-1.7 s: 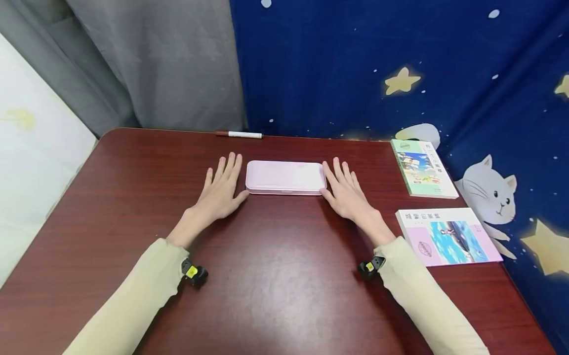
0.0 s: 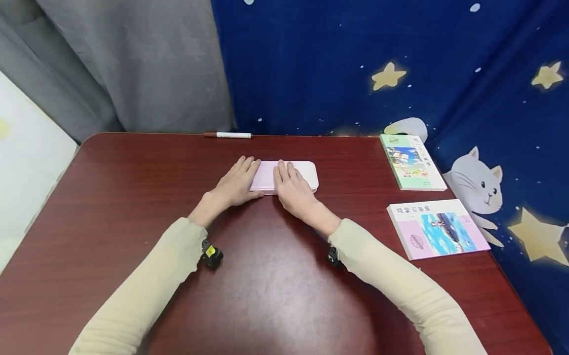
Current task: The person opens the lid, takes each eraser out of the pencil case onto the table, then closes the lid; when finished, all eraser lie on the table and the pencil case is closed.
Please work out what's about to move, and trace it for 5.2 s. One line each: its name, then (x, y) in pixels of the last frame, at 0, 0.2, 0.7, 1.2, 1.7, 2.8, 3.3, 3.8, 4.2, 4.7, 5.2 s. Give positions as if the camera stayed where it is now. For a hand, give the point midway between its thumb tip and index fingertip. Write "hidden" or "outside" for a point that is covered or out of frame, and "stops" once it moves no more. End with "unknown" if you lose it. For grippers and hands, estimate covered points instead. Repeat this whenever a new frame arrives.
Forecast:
pink pencil case lid: (281, 175) (281, 175) (282, 175) (282, 175) (281, 173) (277, 162) (277, 153) (276, 146) stops
left hand: (255, 176) (255, 177) (255, 176) (254, 177) (253, 177) (237, 162) (236, 151) (233, 151) (233, 152) (232, 153) (236, 168)
right hand: (272, 176) (273, 178) (273, 176) (271, 179) (272, 182) (308, 162) (309, 156) stops

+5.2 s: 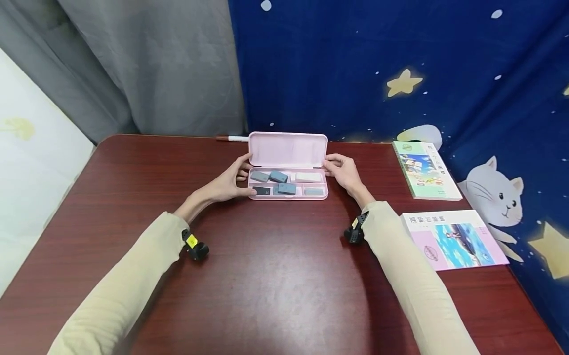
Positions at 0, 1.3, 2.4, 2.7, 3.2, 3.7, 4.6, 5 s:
right hand: (318, 160) (318, 161) (303, 171) (300, 175) (301, 174) (301, 171) (305, 170) (304, 174)

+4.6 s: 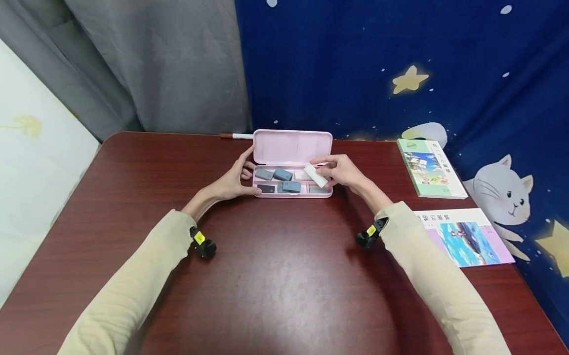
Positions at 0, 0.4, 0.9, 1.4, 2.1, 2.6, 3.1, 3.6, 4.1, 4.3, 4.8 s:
white eraser: (316, 176) (314, 180) (311, 183) (291, 202) (263, 214) stops
right hand: (309, 168) (309, 172) (306, 176) (287, 192) (259, 206) (257, 207) (258, 207) (258, 207) (260, 207) (265, 207) (283, 200)

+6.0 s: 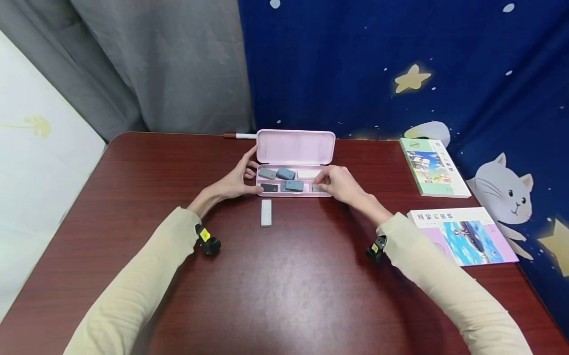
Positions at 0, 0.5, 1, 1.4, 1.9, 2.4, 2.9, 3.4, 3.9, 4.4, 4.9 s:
gray-green eraser: (318, 188) (317, 188) (317, 188) (318, 188) (320, 183) (322, 182) (324, 186) (323, 186) (319, 189) (301, 205) (283, 213)
right hand: (312, 184) (310, 186) (312, 186) (309, 185) (312, 179) (316, 175) (316, 179) (316, 180) (311, 183) (297, 200) (279, 207)

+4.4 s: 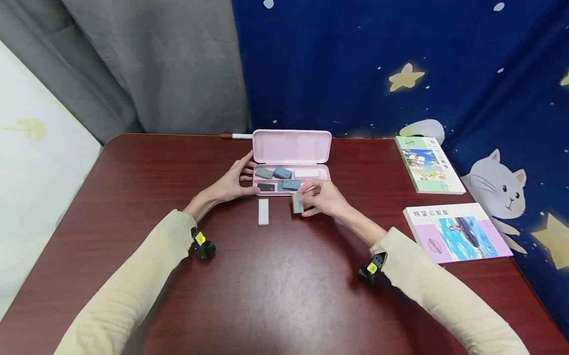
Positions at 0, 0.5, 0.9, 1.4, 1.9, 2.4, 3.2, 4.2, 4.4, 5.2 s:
gray-green eraser: (298, 202) (280, 210) (276, 211) stops
right hand: (293, 198) (276, 204) (272, 205) (269, 205) (270, 205) (270, 205) (274, 202) (284, 179) (282, 182) (283, 184)

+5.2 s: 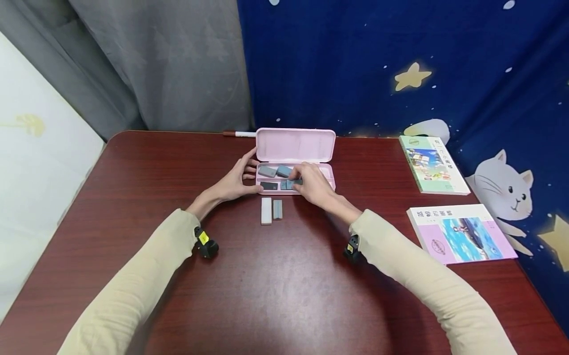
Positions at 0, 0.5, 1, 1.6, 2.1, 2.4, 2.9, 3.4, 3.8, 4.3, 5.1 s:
blue-gray eraser: (293, 183) (296, 185) (298, 181) (304, 179) (302, 190) (303, 197) (292, 208) stops
right hand: (286, 183) (290, 181) (291, 175) (299, 173) (297, 184) (297, 192) (288, 204) (286, 206) stops

